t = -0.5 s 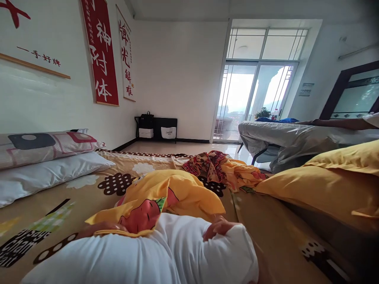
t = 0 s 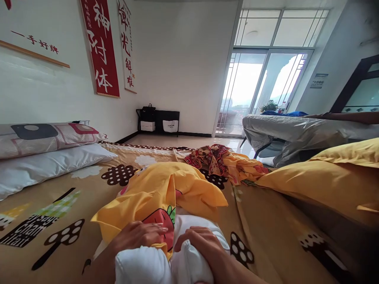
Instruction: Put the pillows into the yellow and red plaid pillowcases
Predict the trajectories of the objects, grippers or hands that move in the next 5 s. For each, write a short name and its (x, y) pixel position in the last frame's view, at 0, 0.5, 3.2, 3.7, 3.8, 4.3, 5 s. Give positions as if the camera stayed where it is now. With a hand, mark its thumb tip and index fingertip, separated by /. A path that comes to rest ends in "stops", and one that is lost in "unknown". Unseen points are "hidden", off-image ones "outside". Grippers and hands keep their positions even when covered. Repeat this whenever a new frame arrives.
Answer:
white pillow with a navy corner: (169, 256) (185, 251) (185, 241) (172, 241) (171, 242) (170, 249) (164, 260)
yellow pillowcase with a fruit print: hidden (161, 203) (165, 187) stops
right hand: outside/(176, 250) outside/(145, 283) unknown

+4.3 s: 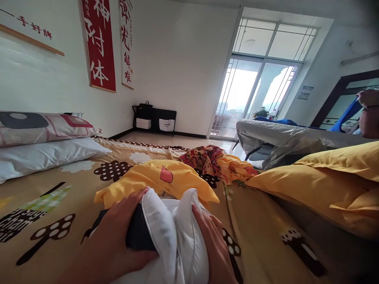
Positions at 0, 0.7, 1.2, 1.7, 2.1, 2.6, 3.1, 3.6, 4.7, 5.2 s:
white pillow with a navy corner: (166, 241) (159, 253) (153, 271) (159, 261) (157, 255) (156, 267) (153, 262) (150, 270) (150, 265) (155, 249)
left hand: (149, 245)/(148, 192) (156, 224)/(144, 197) (157, 270)/(152, 222) (164, 238)/(155, 211) (163, 226)/(152, 207) (152, 248)/(153, 227) outside/(105, 254) (145, 225)/(153, 211) (143, 201)/(144, 194) (134, 189)/(137, 188)
right hand: (183, 259)/(195, 210) (176, 233)/(177, 206) (183, 268)/(182, 226) (187, 227)/(178, 216) (192, 226)/(187, 209) (156, 266)/(158, 214) (164, 245)/(150, 218) (170, 265)/(155, 229) (164, 257)/(152, 238) (165, 232)/(153, 219)

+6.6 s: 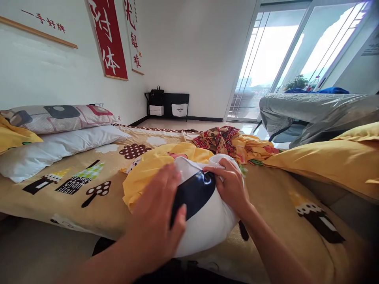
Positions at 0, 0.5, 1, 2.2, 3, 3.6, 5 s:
white pillow with a navy corner: (198, 207) (200, 223) (195, 228) (191, 206) (187, 204) (184, 205) (189, 186)
yellow pillowcase with a fruit print: (159, 164) (159, 164) (159, 172) (160, 164) (161, 159) (159, 160) (163, 153)
left hand: (176, 200)/(178, 174) (186, 220)/(186, 189) (162, 206)/(167, 202) (157, 181)/(163, 177) (149, 185)/(147, 174) (162, 171)/(160, 171) (156, 190)/(152, 179)
right hand: (216, 172)/(202, 170) (192, 224)/(185, 194) (201, 221)/(191, 202) (189, 183)/(185, 174) (183, 180)/(179, 170) (174, 182)/(173, 173) (187, 162)/(187, 159)

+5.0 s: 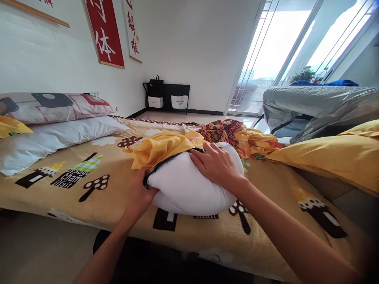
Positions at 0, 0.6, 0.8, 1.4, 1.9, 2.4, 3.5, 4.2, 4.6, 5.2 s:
white pillow with a navy corner: (192, 181) (182, 185) (177, 185) (179, 183) (181, 183) (178, 189) (175, 192) (177, 190) (157, 176) (145, 177)
yellow pillowcase with a fruit print: (166, 146) (166, 146) (164, 146) (161, 148) (162, 148) (160, 149) (163, 150) (160, 150) (156, 137) (156, 127)
left hand: (157, 185)/(153, 173) (141, 178)/(140, 173) (147, 172)/(144, 168) (157, 168)/(156, 171) (160, 168)/(159, 170) (188, 159)/(182, 153) (186, 148)/(186, 149) (186, 153)/(185, 151) (158, 137)/(152, 139) (131, 134)/(129, 139)
right hand: (192, 156)/(190, 153) (177, 183)/(176, 162) (168, 183)/(164, 165) (163, 183)/(164, 164) (208, 175)/(212, 155) (198, 183)/(201, 166) (189, 169)/(184, 155) (208, 188)/(222, 171) (168, 165)/(170, 150) (138, 169)/(141, 157)

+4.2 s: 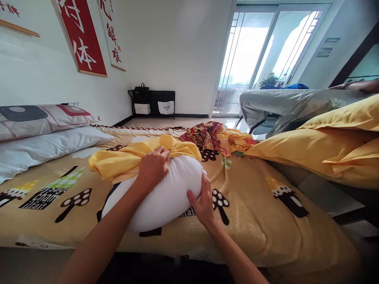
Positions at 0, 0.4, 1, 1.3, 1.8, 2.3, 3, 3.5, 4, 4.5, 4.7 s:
white pillow with a navy corner: (161, 193) (139, 182) (126, 184) (132, 189) (125, 190) (108, 187) (111, 190) (134, 195) (132, 193) (147, 192) (141, 194)
yellow pillowcase with a fruit print: (142, 156) (137, 144) (137, 134) (137, 141) (133, 138) (114, 128) (106, 136) (127, 146) (125, 144) (145, 144) (148, 146)
left hand: (167, 156)/(168, 154) (139, 143)/(134, 146) (111, 143)/(109, 148) (127, 147)/(120, 150) (119, 149)/(114, 153) (98, 145)/(99, 148) (109, 153)/(109, 154) (160, 158)/(161, 160) (153, 160)/(156, 160) (127, 181)/(132, 170) (101, 193)/(90, 182)
right hand: (191, 188)/(203, 170) (150, 170)/(151, 155) (117, 178)/(121, 165) (131, 175)/(135, 166) (142, 173)/(146, 151) (117, 174)/(121, 152) (129, 164)/(133, 150) (155, 189)/(159, 172) (161, 183)/(162, 168) (183, 173)/(186, 162) (186, 170)/(188, 163)

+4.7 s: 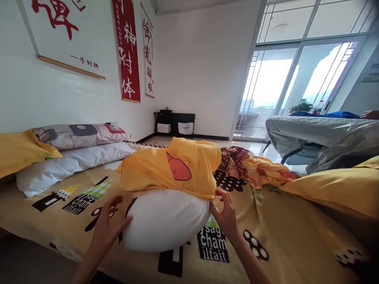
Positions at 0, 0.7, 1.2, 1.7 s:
white pillow with a navy corner: (166, 219) (189, 217) (202, 222) (220, 215)
yellow pillowcase with a fruit print: (175, 167) (206, 170) (210, 171) (214, 164)
left hand: (131, 210)/(122, 196) (176, 190)/(172, 182) (193, 196)/(195, 195) (216, 209)/(218, 186)
right hand: (212, 199)/(214, 191) (196, 231)/(192, 212) (189, 228)/(195, 205) (226, 211)/(232, 194)

